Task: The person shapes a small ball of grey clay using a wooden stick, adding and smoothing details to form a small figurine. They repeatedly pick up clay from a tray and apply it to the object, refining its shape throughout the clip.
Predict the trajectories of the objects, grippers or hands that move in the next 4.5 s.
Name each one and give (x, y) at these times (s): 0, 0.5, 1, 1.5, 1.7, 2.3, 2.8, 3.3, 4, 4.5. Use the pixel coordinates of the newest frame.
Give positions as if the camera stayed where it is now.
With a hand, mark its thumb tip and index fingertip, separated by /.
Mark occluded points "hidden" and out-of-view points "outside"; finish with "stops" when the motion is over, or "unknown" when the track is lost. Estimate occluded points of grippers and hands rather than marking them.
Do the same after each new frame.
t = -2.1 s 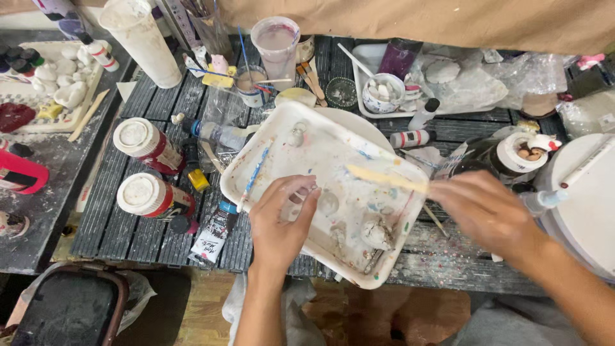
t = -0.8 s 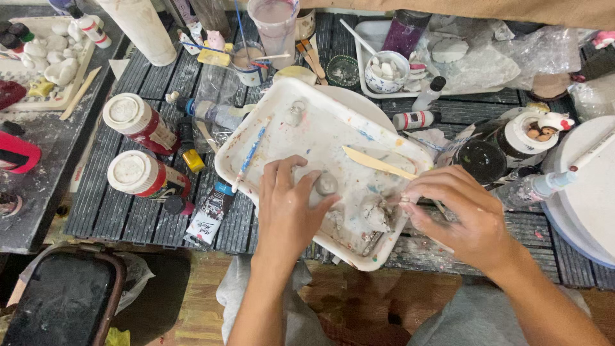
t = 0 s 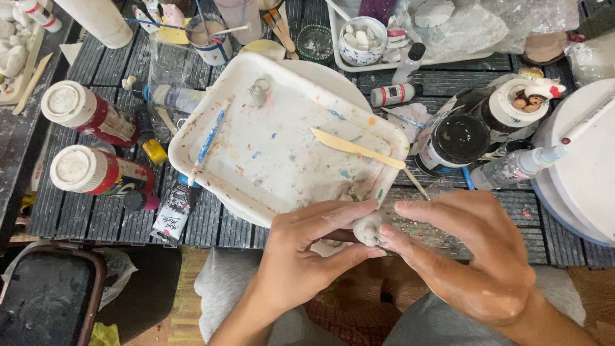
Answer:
wooden clay modelling knife: (357, 149) (357, 149) (357, 149) (357, 149) (357, 149) (357, 149) (357, 149) (357, 149) (373, 158) (415, 162)
small grey clay figurine: (368, 230) (367, 225) (372, 226) (382, 233) (383, 236) (387, 263) (387, 285) (367, 245) (360, 239) (347, 224)
left hand: (374, 254)/(372, 201) (366, 244)/(364, 201) (377, 250)/(372, 200) (383, 252)/(377, 210) (381, 254)/(379, 213) (380, 286)/(393, 235) (378, 300)/(386, 269) (364, 272)/(375, 223) (362, 271)/(368, 233) (349, 248)/(357, 215)
right hand: (390, 243)/(389, 230) (375, 256)/(381, 226) (394, 253)/(406, 220) (397, 248)/(402, 227) (403, 252)/(407, 232) (418, 277)/(417, 248) (407, 284)/(405, 265) (451, 198)/(450, 178) (377, 166)/(374, 157) (425, 171)/(420, 157)

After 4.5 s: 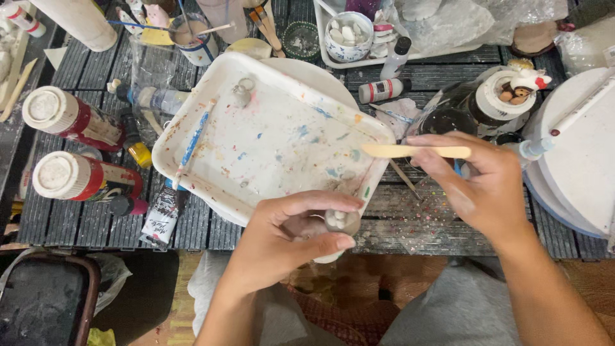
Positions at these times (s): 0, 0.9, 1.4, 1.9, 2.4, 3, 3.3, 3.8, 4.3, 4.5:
wooden clay modelling knife: (416, 151) (448, 187) (476, 248) (484, 249) (491, 273) (465, 270) (464, 271) (477, 269) (494, 268) (479, 277)
small grey clay figurine: (342, 219) (340, 218) (358, 223) (360, 224) (361, 223) (361, 210) (361, 210) (362, 212) (365, 220) (365, 220)
left hand: (344, 243)/(352, 209) (340, 244)/(339, 194) (356, 248)/(361, 210) (366, 250)/(369, 214) (366, 249)/(365, 219) (370, 236)/(372, 209) (370, 237)/(372, 211) (369, 240)/(373, 212) (371, 246)/(373, 220) (372, 248)/(374, 215)
right hand: (424, 160)/(419, 145) (470, 196)/(463, 182) (516, 257)/(507, 239) (519, 261)/(506, 243) (520, 291)/(522, 274) (484, 301)/(490, 280) (488, 309)/(487, 284) (482, 295)/(476, 272) (527, 289)/(522, 272) (506, 297)/(509, 284)

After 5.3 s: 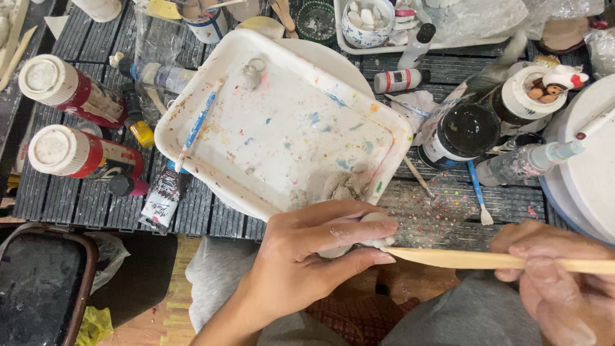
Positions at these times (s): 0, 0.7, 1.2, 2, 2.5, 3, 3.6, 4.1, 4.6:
wooden clay modelling knife: (504, 260) (506, 261) (487, 293) (480, 313) (470, 324) (455, 324) (486, 322) (507, 318) (513, 298)
small grey clay figurine: (377, 229) (375, 229) (375, 233) (390, 248) (393, 254) (390, 254) (397, 259) (399, 263) (403, 266)
left hand: (382, 259)/(388, 226) (379, 260)/(382, 226) (376, 261)/(382, 223) (380, 278)/(387, 239) (378, 296)/(376, 261) (378, 296)/(376, 265) (380, 297)/(381, 262) (384, 299)/(388, 261) (384, 300)/(393, 264)
right hand: (542, 266)/(525, 259) (543, 274)/(526, 258) (506, 319)/(517, 309) (517, 342)/(522, 330) (525, 336)/(523, 333) (509, 345)/(509, 336) outside (536, 334)/(541, 333) (566, 300)/(539, 280)

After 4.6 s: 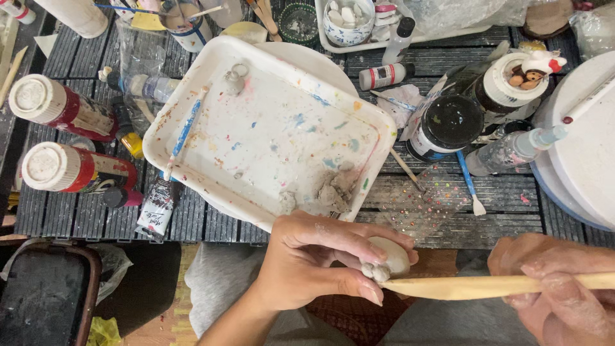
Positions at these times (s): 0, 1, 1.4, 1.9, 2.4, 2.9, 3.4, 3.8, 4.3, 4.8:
wooden clay modelling knife: (504, 285) (517, 270) (507, 273) (498, 286) (432, 299) (515, 254) (519, 243) (511, 274) (480, 292) (508, 287)
small grey clay figurine: (386, 259) (375, 236) (370, 238) (373, 241) (363, 231) (383, 213) (385, 226) (382, 228) (380, 222) (382, 237)
left hand: (370, 294)/(377, 257) (365, 271)/(362, 200) (365, 278)/(370, 212) (367, 279)/(374, 215) (359, 265)/(362, 206) (367, 213)/(383, 187) (391, 256)/(387, 201) (399, 256)/(386, 205) (391, 242)/(378, 211) (399, 262)/(373, 223)
right hand: (557, 284)/(530, 266) (578, 283)/(555, 260) (556, 282)/(547, 263) (547, 305)/(535, 287) (477, 324)/(469, 305) (583, 269)/(566, 257) (579, 254)/(550, 238) (565, 300)/(545, 277) (517, 331)/(530, 323) (559, 301)/(542, 282)

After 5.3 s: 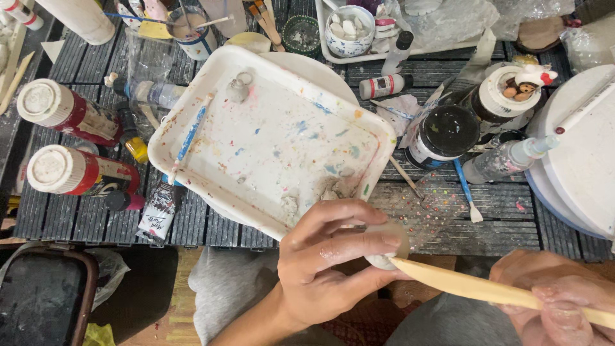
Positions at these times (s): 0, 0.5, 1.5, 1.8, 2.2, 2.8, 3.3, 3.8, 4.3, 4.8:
wooden clay modelling knife: (507, 294) (518, 292) (508, 290) (508, 297) (528, 288) (518, 273) (537, 273) (521, 270) (542, 285) (526, 289)
small grey clay figurine: (386, 248) (387, 250) (390, 253) (389, 252) (392, 262) (401, 280) (405, 283) (408, 286) (407, 291) (407, 283)
left hand: (401, 271)/(388, 240) (402, 275)/(388, 244) (406, 279)/(392, 243) (403, 279)/(391, 242) (410, 296)/(392, 247) (404, 319)/(409, 260) (401, 319)/(406, 273) (401, 320)/(411, 273) (390, 321)/(411, 260) (395, 315)/(405, 268)
right hand: (553, 306)/(535, 290) (576, 295)/(559, 282) (556, 294)/(543, 278) (554, 300)/(540, 288) (593, 279)/(563, 291) (563, 264)/(543, 258) (600, 254)/(556, 256) (598, 274)/(558, 256) outside/(584, 263) (591, 296)/(553, 274)

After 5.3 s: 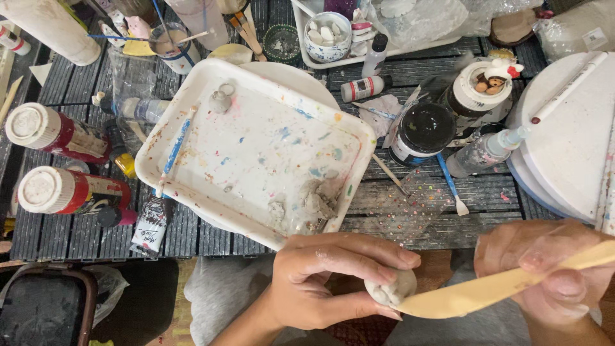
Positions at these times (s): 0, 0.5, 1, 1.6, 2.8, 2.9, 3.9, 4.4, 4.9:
wooden clay modelling knife: (514, 281) (509, 256) (517, 256) (503, 276) (505, 269) (509, 268) (507, 251) (504, 241) (511, 228)
small grey clay figurine: (391, 285) (392, 284) (392, 246) (386, 252) (380, 258) (380, 256) (384, 269) (381, 270) (384, 238)
left hand: (389, 319)/(383, 280) (393, 311)/(392, 275) (377, 271)/(393, 219) (391, 281)/(393, 237) (385, 292)/(382, 251) (386, 289)/(380, 249) (388, 299)/(404, 247) (387, 304)/(404, 253) (382, 269)/(393, 206)
right hand: (573, 288)/(528, 268) (554, 247)/(523, 244) (613, 255)/(569, 247) (568, 286)/(533, 286) (580, 281)/(530, 276) (580, 278)/(541, 273) (558, 241)/(530, 242) (544, 224)/(523, 233) (582, 248)/(546, 233)

